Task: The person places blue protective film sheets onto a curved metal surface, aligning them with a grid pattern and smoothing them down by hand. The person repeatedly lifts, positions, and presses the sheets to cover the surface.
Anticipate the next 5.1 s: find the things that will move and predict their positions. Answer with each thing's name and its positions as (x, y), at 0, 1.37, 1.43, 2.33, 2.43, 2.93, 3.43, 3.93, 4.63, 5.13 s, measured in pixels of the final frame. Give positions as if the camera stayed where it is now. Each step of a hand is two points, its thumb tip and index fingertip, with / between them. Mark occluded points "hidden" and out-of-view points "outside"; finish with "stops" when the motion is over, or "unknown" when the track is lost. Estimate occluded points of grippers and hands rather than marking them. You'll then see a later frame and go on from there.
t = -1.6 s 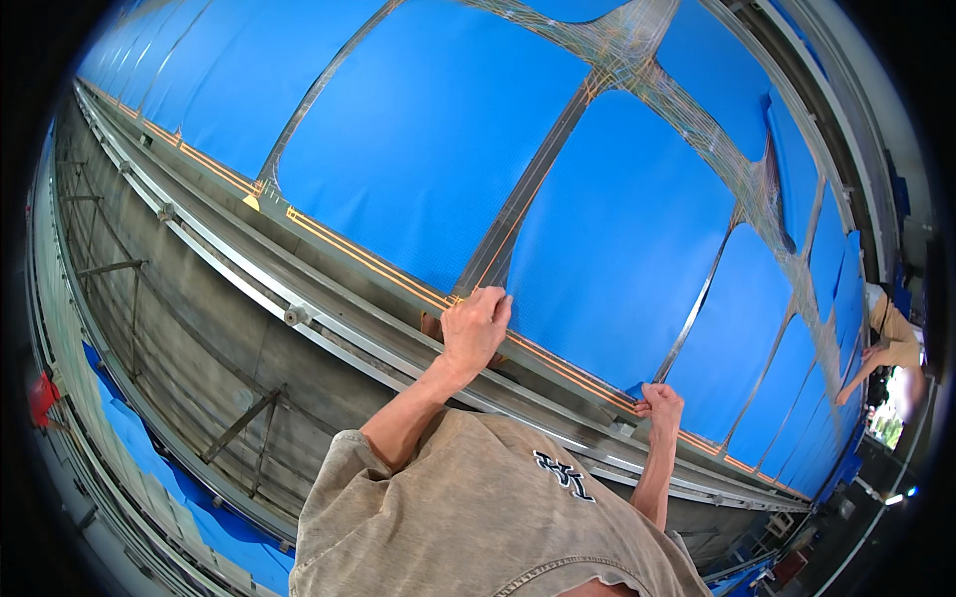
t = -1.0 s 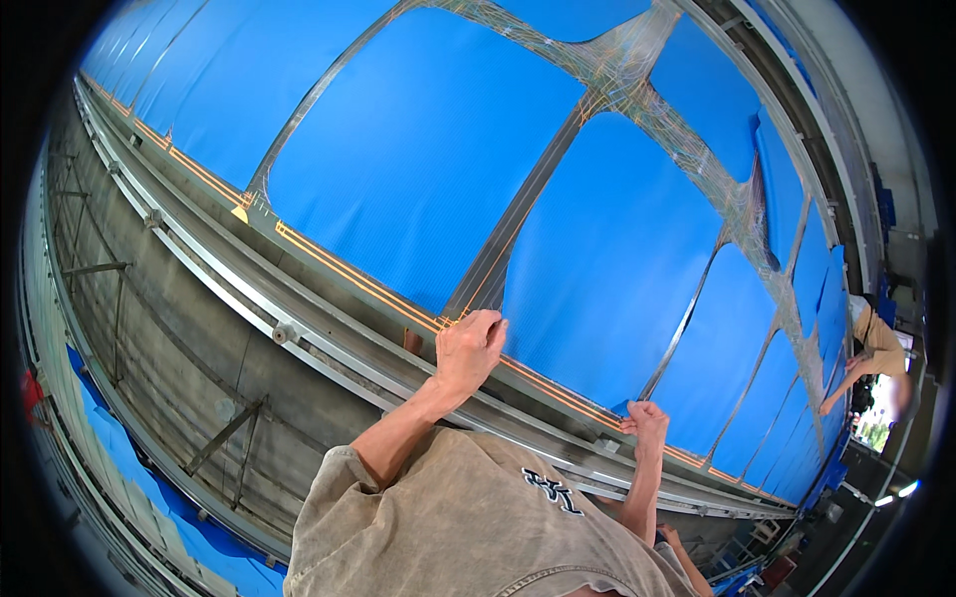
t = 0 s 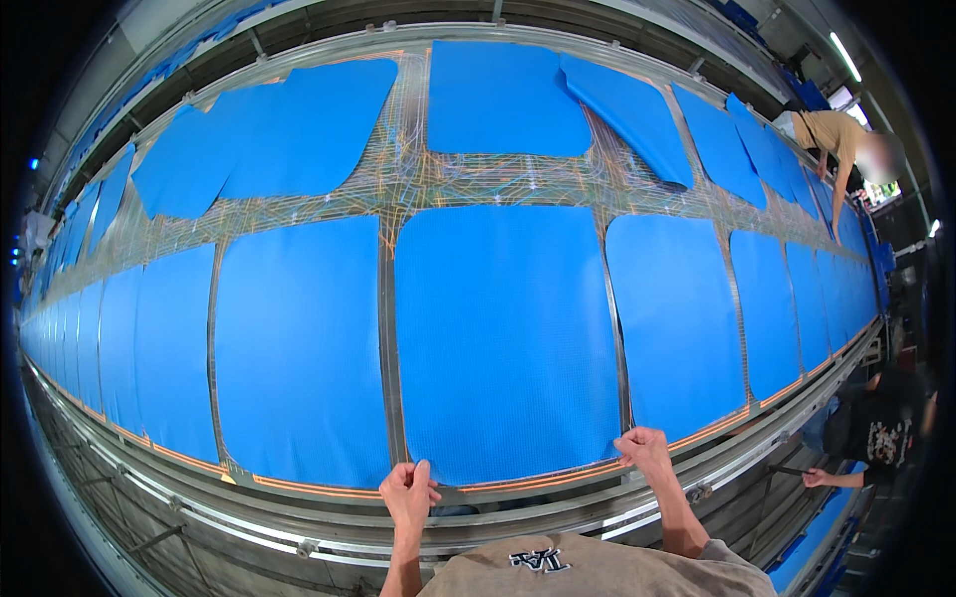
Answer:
left hand: (424, 462)/(427, 474) (419, 465)/(423, 477) (419, 466)/(423, 478) (420, 466)/(423, 478) (420, 466)/(423, 479) (422, 466)/(425, 478) (423, 463)/(428, 472) (469, 480)/(461, 472) (357, 395)/(314, 381) (307, 425)/(271, 417)
right hand: (617, 440)/(621, 444) (587, 232)/(594, 237) (587, 232)/(594, 236) (591, 227)/(600, 224) (564, 236)/(582, 216) (473, 243)/(465, 209) (420, 408)/(403, 363) (511, 351)/(511, 315) (510, 455)/(507, 411) (535, 379)/(534, 342)

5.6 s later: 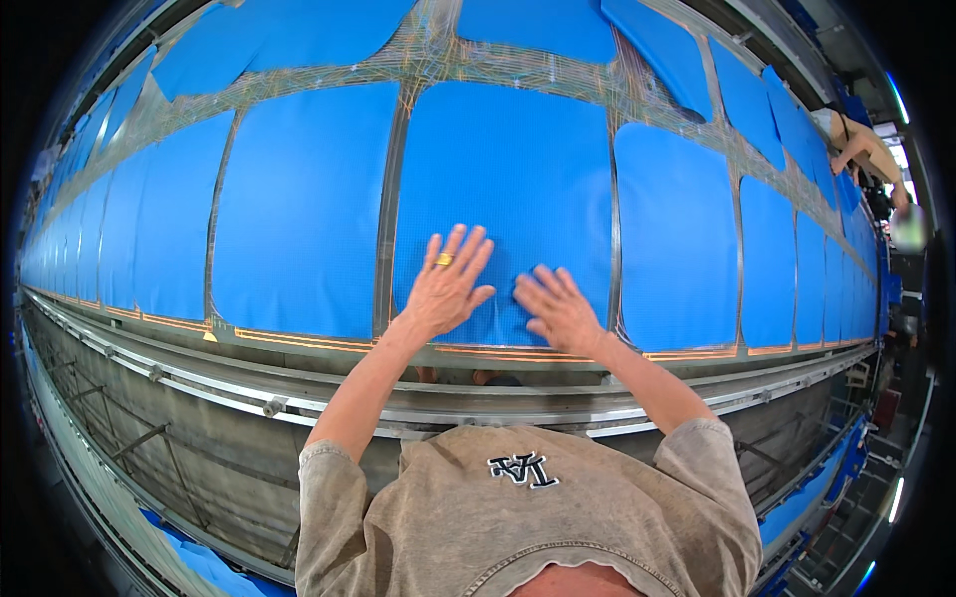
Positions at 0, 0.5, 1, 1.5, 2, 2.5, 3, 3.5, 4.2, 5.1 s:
blue film sheet: (677, 239) (677, 239) (677, 239) (677, 239) (677, 239) (677, 239) (667, 242) (680, 244) (790, 190) (684, 234)
left hand: (489, 290)/(486, 243) (499, 358)/(513, 311) (490, 353)/(501, 307) (477, 348)/(495, 308) (478, 350)/(499, 311) (557, 344)/(551, 334) (603, 308)/(594, 317) (637, 303)/(630, 321) (808, 169)/(796, 174) (616, 299)/(611, 314)
right hand: (530, 323)/(519, 291) (551, 260)/(562, 227) (544, 257)/(559, 224) (522, 324)/(532, 289) (526, 321)/(534, 286) (713, 337)/(724, 336) (706, 321)/(712, 320) (717, 325)/(718, 337) (871, 272)/(866, 259) (729, 319)/(728, 329)

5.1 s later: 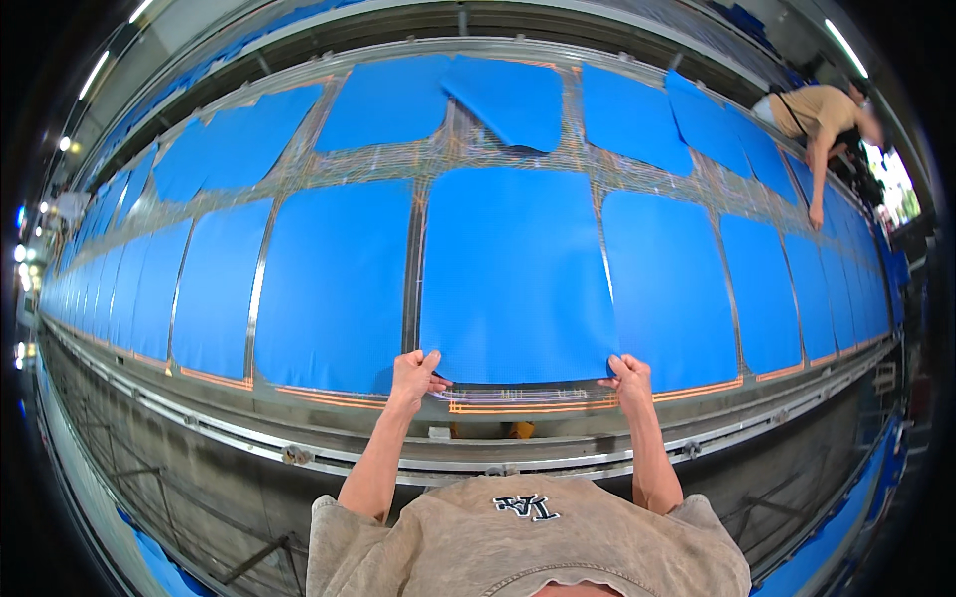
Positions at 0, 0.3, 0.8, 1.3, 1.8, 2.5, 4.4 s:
blue film sheet: (515, 272) (513, 275) (509, 278) (510, 280) (510, 282) (510, 281) (499, 287)
left hand: (437, 350)/(435, 366) (443, 359)/(438, 377) (439, 364)/(436, 382) (436, 369)/(431, 387) (430, 373)/(423, 391) (429, 375)/(423, 395) (439, 386)/(441, 393)
right hand: (611, 354)/(612, 367) (615, 364)/(616, 372) (612, 373)/(615, 376) (611, 375)/(611, 379) (609, 378)/(608, 382) (607, 381)/(606, 385) (623, 373)/(622, 378)

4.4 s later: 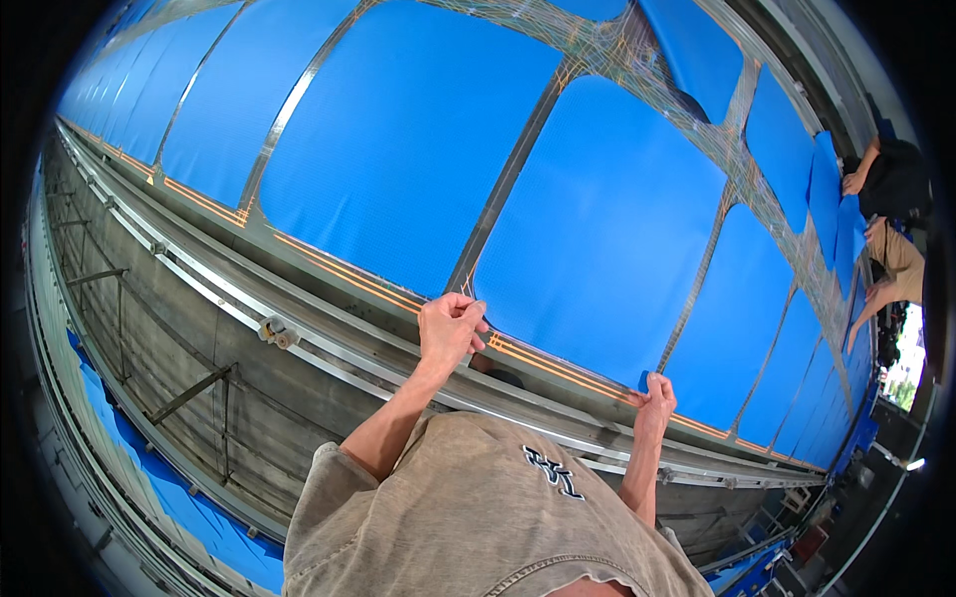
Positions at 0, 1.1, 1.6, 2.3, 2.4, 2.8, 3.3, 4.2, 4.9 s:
left hand: (482, 304)/(479, 311) (478, 302)/(475, 309) (476, 301)/(473, 308) (475, 301)/(472, 308) (475, 301)/(473, 308) (474, 301)/(470, 307) (469, 303)/(466, 309) (460, 305)/(456, 312) (461, 305)/(457, 312)
right hand: (654, 374)/(650, 377) (647, 375)/(645, 378) (645, 375)/(643, 380) (644, 375)/(642, 380) (644, 375)/(642, 380) (642, 375)/(641, 380) (636, 376)/(636, 383) (636, 377)/(631, 381) (668, 323)/(664, 328)

